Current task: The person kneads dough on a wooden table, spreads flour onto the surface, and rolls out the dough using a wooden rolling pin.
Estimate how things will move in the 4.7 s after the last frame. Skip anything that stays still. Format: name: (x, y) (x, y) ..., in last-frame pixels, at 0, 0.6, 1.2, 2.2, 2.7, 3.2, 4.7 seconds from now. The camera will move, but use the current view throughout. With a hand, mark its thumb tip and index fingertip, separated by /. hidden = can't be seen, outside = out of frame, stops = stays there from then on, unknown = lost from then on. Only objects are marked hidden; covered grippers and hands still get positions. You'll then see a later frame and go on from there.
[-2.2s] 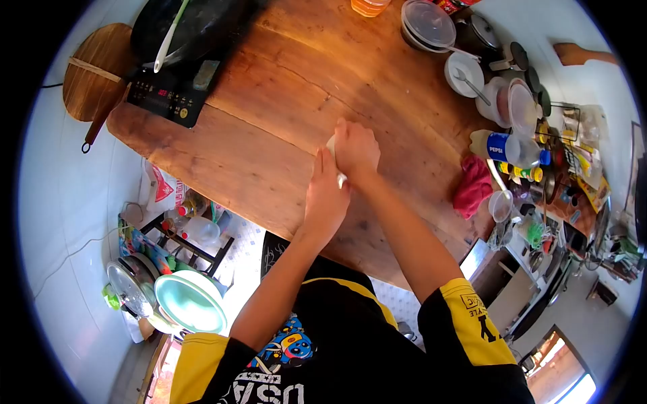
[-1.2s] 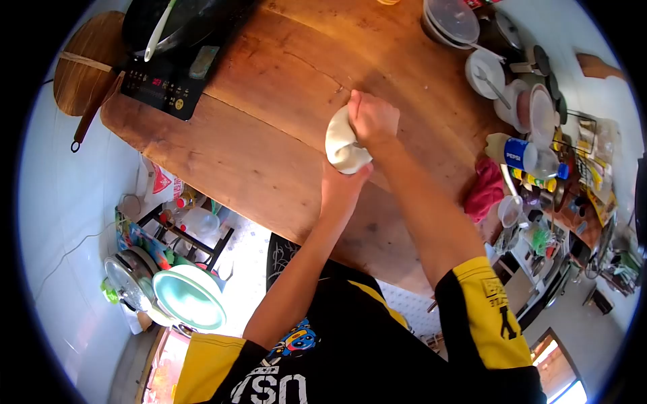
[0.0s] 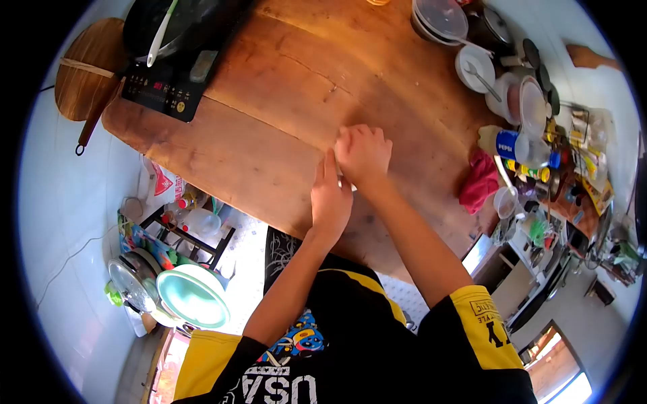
white dough ball: (344, 176) (344, 157) (338, 150) (327, 153) (334, 155) (325, 150) (323, 155)
left hand: (348, 175)/(334, 151) (341, 166)/(325, 143) (328, 161)/(315, 146) (332, 172)/(311, 144) (323, 169)/(313, 152) (340, 162)/(324, 148) (319, 169)/(301, 151)
right hand: (341, 132)/(348, 139) (350, 106)/(344, 123) (350, 109)/(354, 126) (330, 123)/(334, 130) (343, 115)/(345, 126) (319, 113)/(324, 116) (301, 123)/(311, 129)

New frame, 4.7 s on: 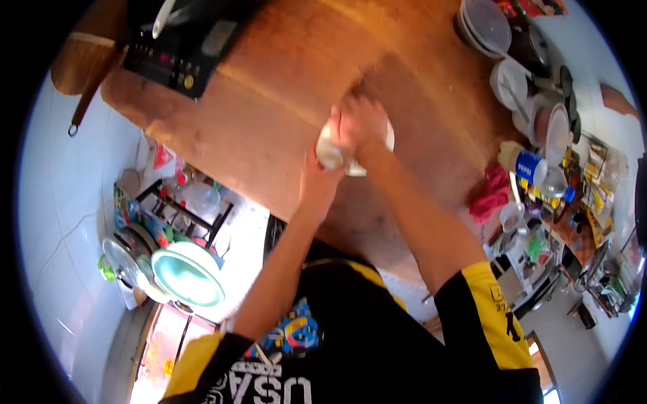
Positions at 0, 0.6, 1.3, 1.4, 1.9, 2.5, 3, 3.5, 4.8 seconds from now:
white dough ball: (350, 148) (349, 163) (361, 162) (354, 150) (351, 147) (345, 148) (345, 151) (354, 173) (345, 148)
left hand: (345, 163)/(326, 139) (354, 168)/(341, 142) (356, 160)/(346, 133) (362, 164)/(346, 139) (336, 163)/(327, 131) (334, 156)/(321, 142) (347, 167)/(333, 149) (339, 175)/(328, 140) (331, 157)/(319, 136)
right hand: (332, 111)/(340, 118) (347, 120)/(356, 135) (356, 116)/(360, 126) (357, 115)/(360, 112) (358, 98)/(361, 120) (357, 106)/(361, 117) (343, 111)/(346, 115) (344, 129)/(350, 133) (345, 84)/(342, 107)

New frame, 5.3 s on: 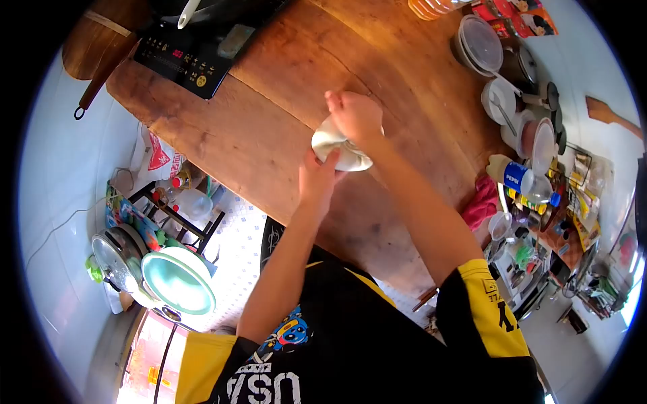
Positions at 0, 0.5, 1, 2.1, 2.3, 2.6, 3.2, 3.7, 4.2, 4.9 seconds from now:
white dough ball: (341, 144) (338, 158) (358, 164) (342, 151) (347, 153) (355, 162) (346, 157) (338, 152) (343, 155) (344, 156)
left hand: (337, 151)/(331, 142) (336, 170)/(327, 144) (338, 158)/(332, 137) (347, 161)/(334, 149) (337, 164)/(325, 149) (334, 174)/(324, 145) (338, 168)/(323, 138) (335, 157)/(324, 152) (347, 168)/(328, 142) (305, 118)/(309, 115)
right hand: (329, 93)/(335, 109) (339, 127)/(341, 128) (360, 104)/(354, 121) (332, 115)/(342, 125) (353, 110)/(355, 123) (327, 131)/(338, 149) (334, 96)/(338, 117) (333, 107)/(340, 112) (334, 121)/(341, 124) (396, 156)/(389, 152)

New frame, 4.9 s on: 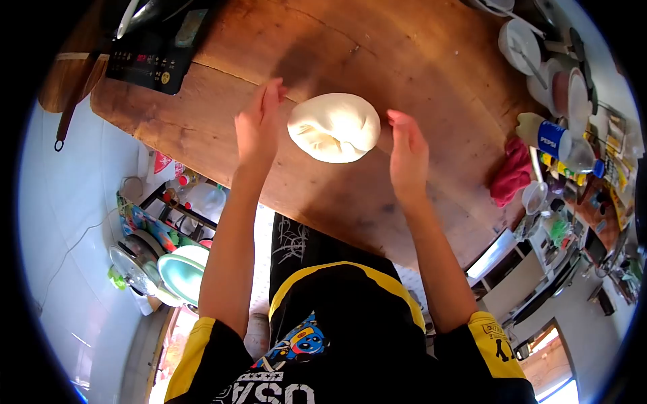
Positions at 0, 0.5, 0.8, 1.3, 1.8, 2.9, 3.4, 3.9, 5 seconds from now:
white dough ball: (334, 127) (335, 121) (347, 123) (352, 124) (339, 122) (345, 123) (347, 124) (336, 154) (320, 82)
left hand: (276, 90)/(283, 85) (304, 62)/(312, 61) (364, 102)/(367, 69) (394, 98)/(400, 72) (341, 61)/(342, 40) (349, 56)/(345, 36) (309, 88)/(320, 86) (327, 170)/(324, 134) (186, 187)/(174, 175)
right hand: (398, 118)/(390, 115) (375, 89)/(364, 84) (422, 116)/(399, 110) (441, 122)/(424, 115) (368, 90)/(373, 79) (377, 104)/(384, 83) (389, 106)/(388, 98) (334, 178)/(350, 137) (183, 180)/(188, 179)

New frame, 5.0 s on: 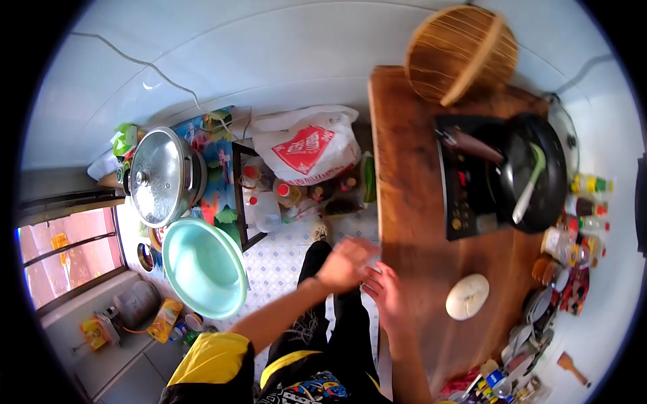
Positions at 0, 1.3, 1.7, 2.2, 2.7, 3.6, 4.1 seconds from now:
white flour sack with red label: (305, 144) (290, 165) (303, 184) (298, 169) (288, 168) stops
left hand: (367, 265)/(376, 252) (305, 168)/(304, 168) (303, 147)/(303, 144) (281, 146)/(280, 138) (294, 158)/(295, 158) (461, 340)/(456, 336) (456, 333)/(454, 329)
right hand: (385, 270)/(374, 263) (295, 194)/(300, 195) (305, 236)/(307, 232) (303, 212)/(307, 211) (390, 328)/(384, 326) (418, 377)/(420, 377) (447, 370)/(456, 368)

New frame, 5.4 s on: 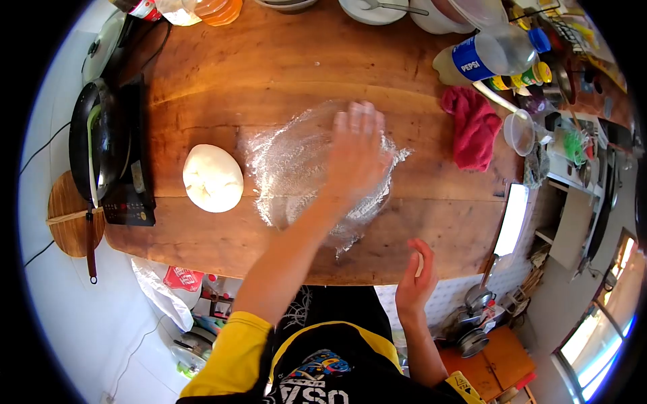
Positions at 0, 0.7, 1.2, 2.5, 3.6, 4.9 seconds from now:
white dough ball: (212, 178) (211, 179) (241, 173) (329, 186) hidden (317, 203)
handful of white flour: (321, 177) (334, 168) (351, 172) (316, 170) stops
left hand: (387, 149)/(377, 113) (373, 209)/(379, 175) (361, 217)/(362, 182) (375, 170)/(376, 138) (396, 252)/(396, 252) (268, 235)/(267, 219)
right hand: (415, 255)/(415, 241) (197, 173)/(210, 142) (232, 193)/(253, 147) (428, 303)/(425, 297) (453, 177)/(450, 172) (397, 270)/(400, 245)

